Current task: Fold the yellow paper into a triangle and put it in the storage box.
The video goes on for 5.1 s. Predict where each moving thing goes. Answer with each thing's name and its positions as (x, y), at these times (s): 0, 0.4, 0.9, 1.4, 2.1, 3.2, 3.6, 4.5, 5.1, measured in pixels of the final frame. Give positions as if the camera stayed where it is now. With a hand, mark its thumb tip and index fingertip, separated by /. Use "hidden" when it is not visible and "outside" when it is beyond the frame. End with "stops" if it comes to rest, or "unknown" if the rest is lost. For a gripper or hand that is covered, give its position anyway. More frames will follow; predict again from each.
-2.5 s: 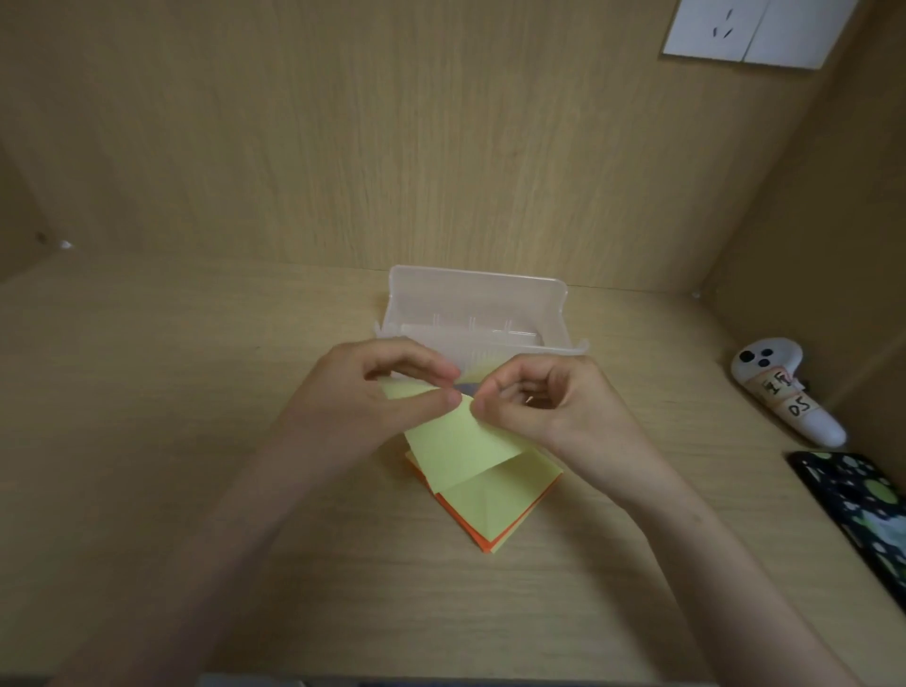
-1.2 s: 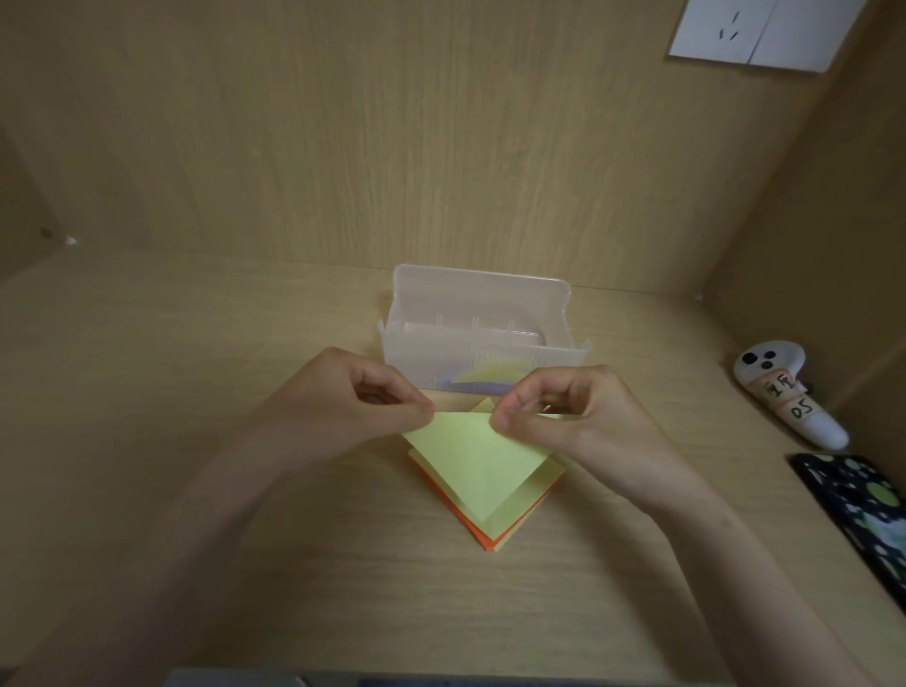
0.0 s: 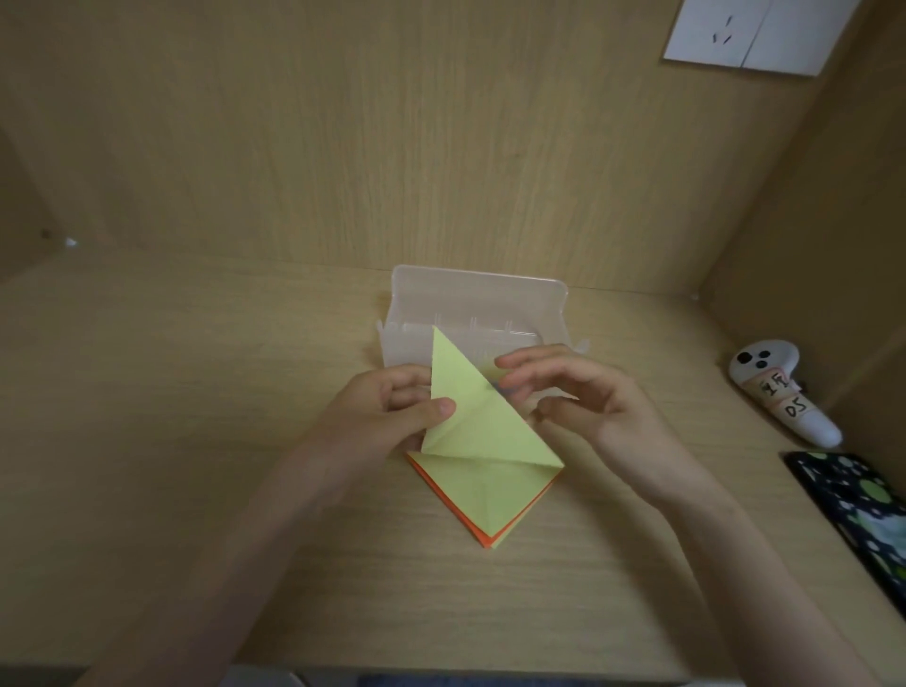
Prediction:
yellow origami paper: (474, 418) (470, 395) (471, 398) (479, 410) (484, 415) (481, 404) (480, 407) (477, 433) (470, 431)
left hand: (453, 406)/(465, 388) (467, 417)/(474, 397) (471, 399)/(481, 399) (470, 385)/(469, 361) (453, 368)/(462, 362) (456, 374)/(458, 364) (456, 377)/(454, 369) (485, 388)/(483, 375) (474, 376)/(477, 383)
right hand: (533, 405)/(500, 386) (490, 412)/(491, 414) (486, 406)/(496, 384) (494, 394)/(491, 399) (491, 396)/(487, 399) (498, 388)/(494, 390) (503, 383)/(492, 383) (482, 403)/(482, 405) (477, 397)/(478, 400)

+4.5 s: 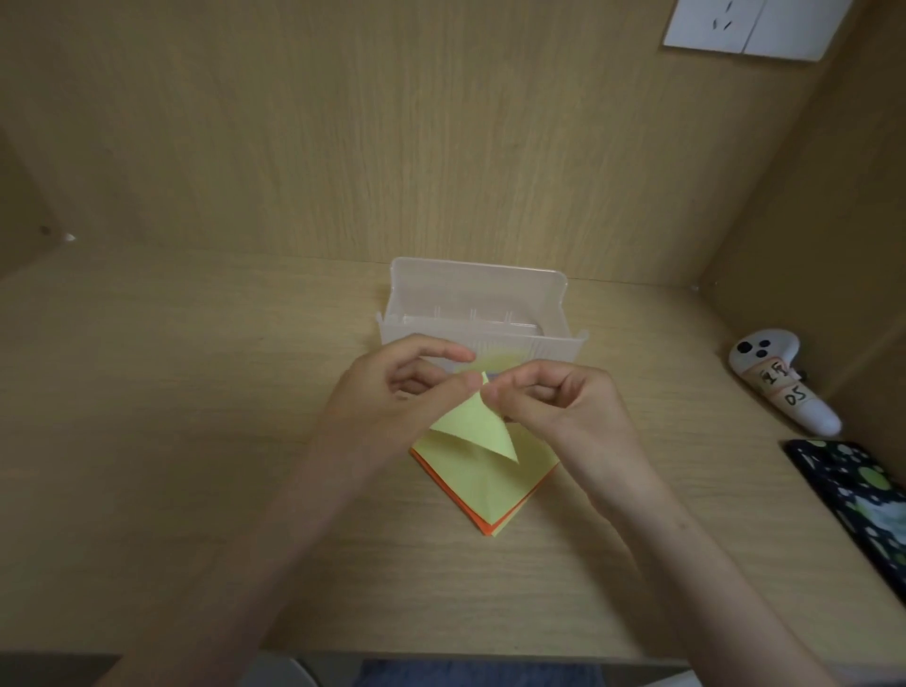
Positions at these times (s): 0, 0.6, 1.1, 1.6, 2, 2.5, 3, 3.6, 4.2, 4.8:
yellow origami paper: (477, 422) (470, 420) (468, 415) (454, 400) (454, 401) (466, 419) (485, 421) (528, 351) (494, 344) (483, 360)
left hand: (484, 377)/(482, 365) (474, 366)/(476, 372) (462, 360)/(465, 365) (447, 345)/(450, 353) (443, 346)/(445, 356) (461, 367)/(464, 369) (461, 410)/(460, 401) (425, 411)/(430, 408) (470, 448)/(467, 430) (463, 449)/(462, 429)
right hand: (482, 392)/(482, 394) (477, 386)/(478, 389) (479, 393)/(478, 398) (501, 410)/(500, 411) (505, 413)/(504, 419) (489, 388)/(484, 388) (500, 399)/(503, 402) (547, 340)/(547, 332) (504, 335)/(507, 328) (506, 343)/(507, 338)

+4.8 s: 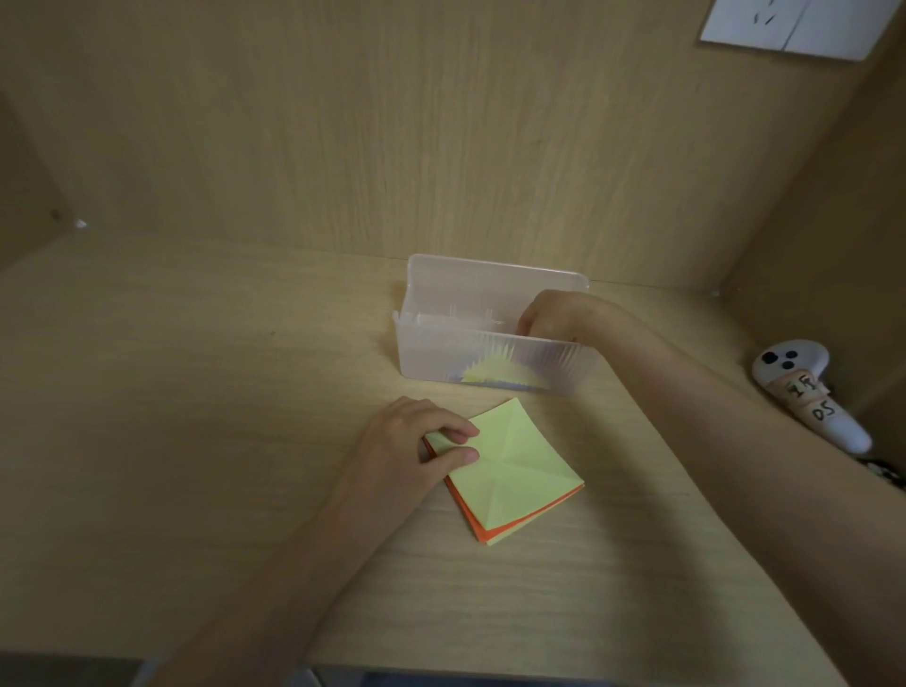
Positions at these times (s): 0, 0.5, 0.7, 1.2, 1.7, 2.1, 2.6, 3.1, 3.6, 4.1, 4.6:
yellow origami paper: (498, 363) (498, 366) (498, 370) (493, 370) (482, 340) (472, 337) (470, 337) (469, 342) (469, 345) (474, 347) (479, 317)
folded yellow and purple paper triangles: (495, 380) (495, 380) (495, 380) (490, 379) (482, 347) (475, 343) (474, 345) (475, 347) (472, 347) (478, 349) (478, 304)
left hand: (479, 456)/(479, 435) (473, 448)/(476, 431) (474, 447)/(476, 433) (476, 443)/(477, 436) (476, 445)/(479, 437) (475, 445)/(479, 438) (474, 445)/(477, 440) (477, 449)/(479, 439) (466, 423)/(471, 418) (463, 405)/(471, 402) (452, 336)/(465, 316)
right hand: (523, 346)/(523, 341) (515, 349)/(518, 342) (506, 358)/(518, 349) (496, 373)/(516, 356) (499, 346)/(503, 334) (485, 333)/(501, 328) (487, 340)/(505, 333) (488, 340)/(478, 335) (495, 334)/(495, 328) (501, 336)/(502, 342) (492, 344)/(495, 317)

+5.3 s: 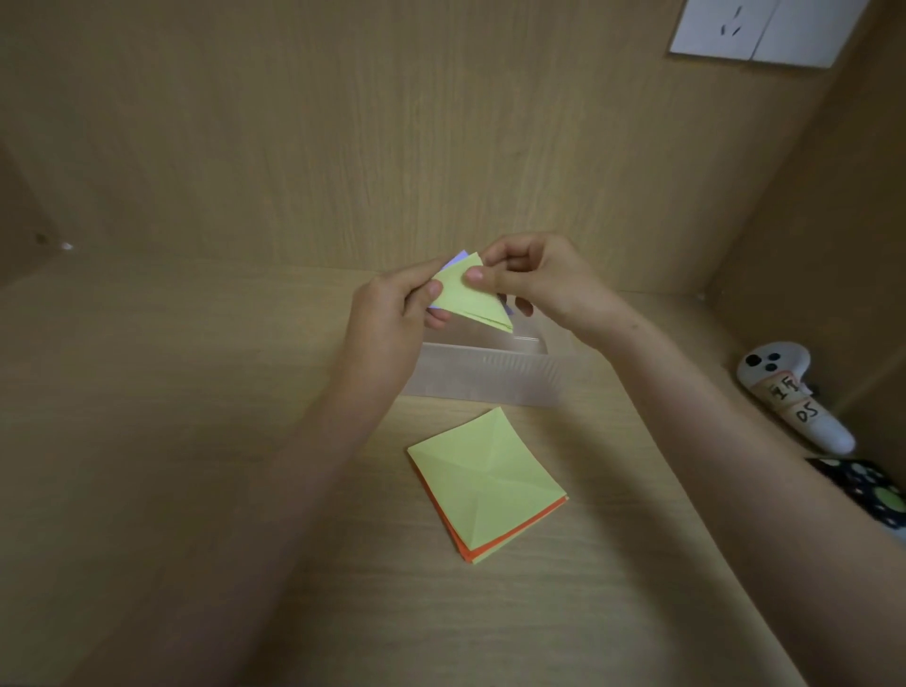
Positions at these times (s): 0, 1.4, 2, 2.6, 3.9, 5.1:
yellow origami paper: (471, 297) (466, 433) (458, 423) (466, 420) (447, 424) (494, 401)
folded yellow and purple paper triangles: (462, 285) (461, 420) (462, 417) hidden hidden hidden
left hand: (428, 282)/(456, 249) (442, 428)/(461, 380) (427, 418)/(449, 372) (434, 424)/(454, 381) (440, 380)/(445, 381) (428, 416)/(436, 412)
right hand: (466, 277)/(473, 281) (486, 416)/(467, 376) (475, 423)/(471, 418) (486, 415)/(478, 412) (468, 406)/(473, 413) (507, 381)/(516, 389)

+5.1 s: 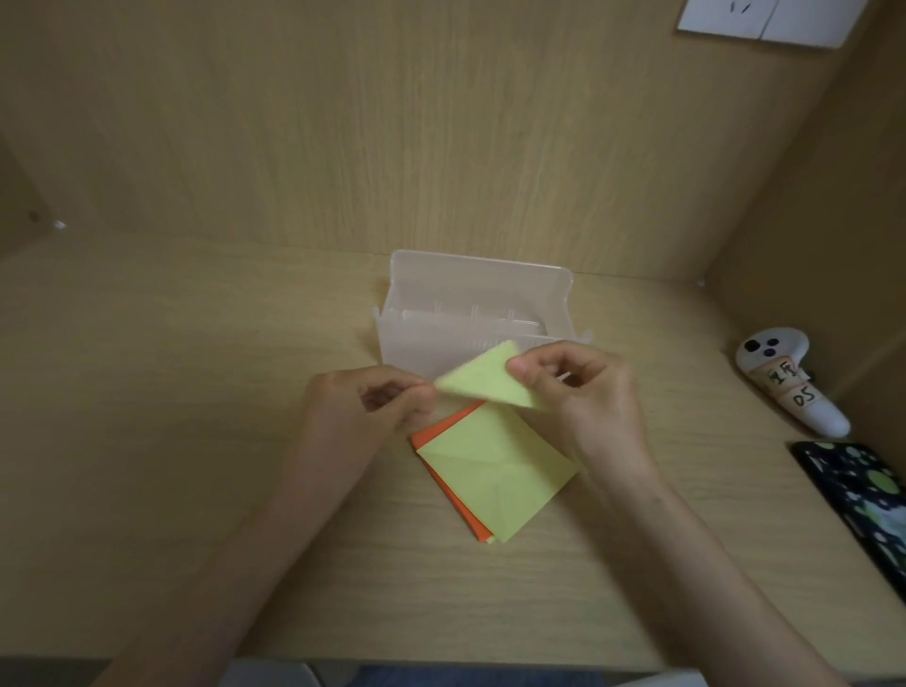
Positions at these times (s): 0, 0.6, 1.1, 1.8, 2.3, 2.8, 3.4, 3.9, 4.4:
yellow origami paper: (495, 378) (482, 303) (471, 363) (477, 362) (477, 362) (477, 362) hidden hidden hidden
yellow origami paper: (495, 466) (500, 462) (493, 458) (493, 459) (482, 457) (488, 456) (474, 405) (466, 383) (478, 387)
stack of colored paper squares: (470, 509) (472, 507) (461, 503) (461, 502) (454, 504) (482, 475) stops
left hand: (429, 394)/(437, 390) (476, 440)/(469, 396) (465, 443)/(466, 406) (473, 443)/(458, 398) (472, 449)/(474, 406) (466, 424)/(451, 417) (452, 390)/(457, 370) (451, 386)/(463, 370) (466, 400)/(470, 371)
right hand: (508, 360)/(517, 368) (488, 293)/(502, 291) (494, 343)/(509, 342) (498, 283)/(511, 291) (489, 453)/(498, 418) (492, 421)/(501, 395) (547, 413)/(489, 364) (490, 419)/(486, 413) (495, 393)/(503, 393)

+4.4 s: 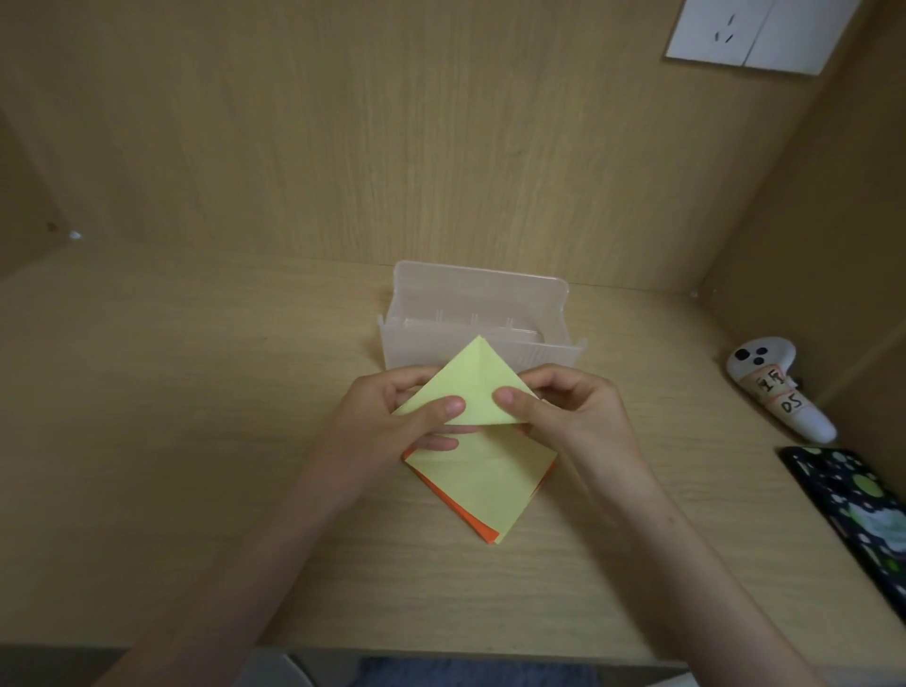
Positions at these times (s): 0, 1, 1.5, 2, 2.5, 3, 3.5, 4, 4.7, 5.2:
yellow origami paper: (477, 390) (477, 403) (464, 393) (465, 387) (465, 387) (424, 375) (459, 385) (490, 379) (499, 383) (482, 403)
left hand: (466, 403)/(470, 375) (480, 438)/(472, 403) (476, 421)/(466, 392) (476, 420)/(463, 384) (476, 415)/(455, 375) (437, 399)/(411, 361) (468, 418)/(445, 373) (455, 415)/(433, 369) (425, 373)/(423, 359) (458, 402)/(458, 393)
right hand: (494, 397)/(501, 397) (495, 410)/(503, 379) (492, 419)/(489, 400) (476, 428)/(481, 445) (508, 414)/(518, 424) (570, 392)/(569, 393) (469, 420)/(476, 437) (502, 405)/(504, 428) (512, 414)/(520, 436) (500, 413)/(507, 400)

